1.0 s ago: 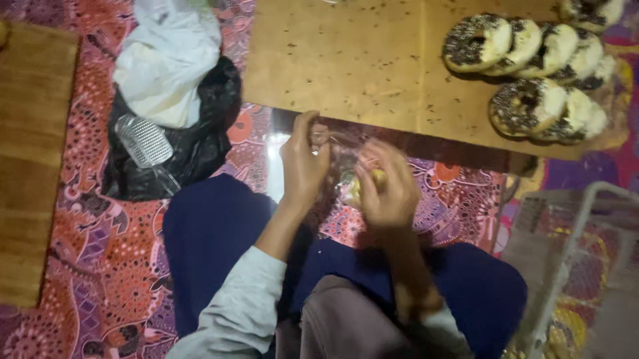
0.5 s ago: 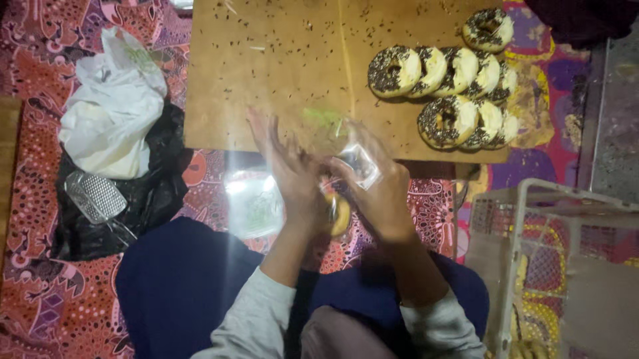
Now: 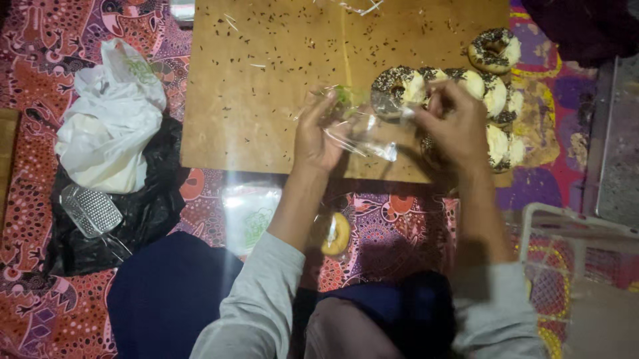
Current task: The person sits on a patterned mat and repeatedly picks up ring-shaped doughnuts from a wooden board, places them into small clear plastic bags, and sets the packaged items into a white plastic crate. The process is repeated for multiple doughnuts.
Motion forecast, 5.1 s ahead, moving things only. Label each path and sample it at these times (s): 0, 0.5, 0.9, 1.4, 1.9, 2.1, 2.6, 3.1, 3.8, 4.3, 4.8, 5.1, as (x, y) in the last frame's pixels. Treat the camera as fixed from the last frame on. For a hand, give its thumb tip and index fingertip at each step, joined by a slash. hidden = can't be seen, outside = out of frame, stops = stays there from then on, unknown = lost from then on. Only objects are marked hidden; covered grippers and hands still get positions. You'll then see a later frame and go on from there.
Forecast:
bagged doughnut: (334, 233) (334, 233) (334, 233) (334, 233) (334, 233) (334, 233) (334, 233) (334, 233) (334, 233) (337, 234) (338, 234) (337, 219)
chocolate and cream doughnut: (398, 93) (377, 146) (324, 125) (270, 179) (155, 320) (158, 326) (160, 312) (195, 294) (240, 284) (339, 222) (338, 224) (313, 219)
clear plastic bag with green print: (354, 125) (305, 112) (313, 114) (263, 178) (154, 312) (158, 318) (160, 307) (193, 287) (241, 283) (340, 223) (336, 225) (313, 219)
left hand: (330, 97)/(326, 90) (263, 102)/(297, 90) (346, 159)/(315, 128) (288, 258)/(268, 226) (137, 300)/(146, 288) (147, 301)/(145, 285) (136, 310)/(138, 293) (160, 274)/(176, 275) (215, 304)/(215, 309) (335, 219)/(314, 202) (327, 230)/(326, 213) (296, 213)/(309, 211)
right hand: (403, 116)/(421, 93) (363, 173)/(389, 127) (309, 153)/(347, 103) (302, 207)/(309, 156) (152, 324)/(151, 314) (146, 323)/(136, 312) (224, 276)/(219, 246) (215, 256)/(209, 257) (255, 273)/(262, 249) (367, 233)/(357, 226) (354, 230)/(348, 222) (384, 218)/(391, 205)

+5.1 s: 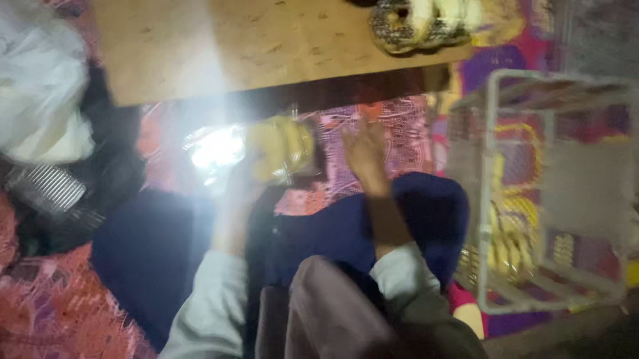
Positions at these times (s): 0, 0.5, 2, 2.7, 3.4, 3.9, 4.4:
bagged doughnut: (294, 147) (430, 154) hidden hidden hidden hidden hidden
chocolate and cream doughnut: (268, 152) (423, 173) hidden hidden hidden hidden hidden
clear plastic bag with green print: (268, 152) (423, 173) hidden hidden hidden hidden hidden
chocolate and cream doughnut: (401, 22) (401, 22) (401, 22) (401, 22) (370, 41) (364, 36) (307, 95)
clear plastic bag with green print: hidden hidden (270, 146) (339, 112) (282, 69) (277, 74) (271, 69)
left hand: (247, 149)/(262, 145) (415, 185)/(417, 159) (285, 154)/(246, 111) (318, 101)/(309, 72) (240, 56)/(279, 47) (233, 57)/(270, 49) (222, 61)/(250, 36)
right hand: (340, 130)/(344, 116) (455, 206)/(475, 192) (299, 141)/(288, 132) (330, 141)/(326, 118) (379, 76)/(398, 28) (349, 66)/(395, 12) (299, 130)/(332, 79)

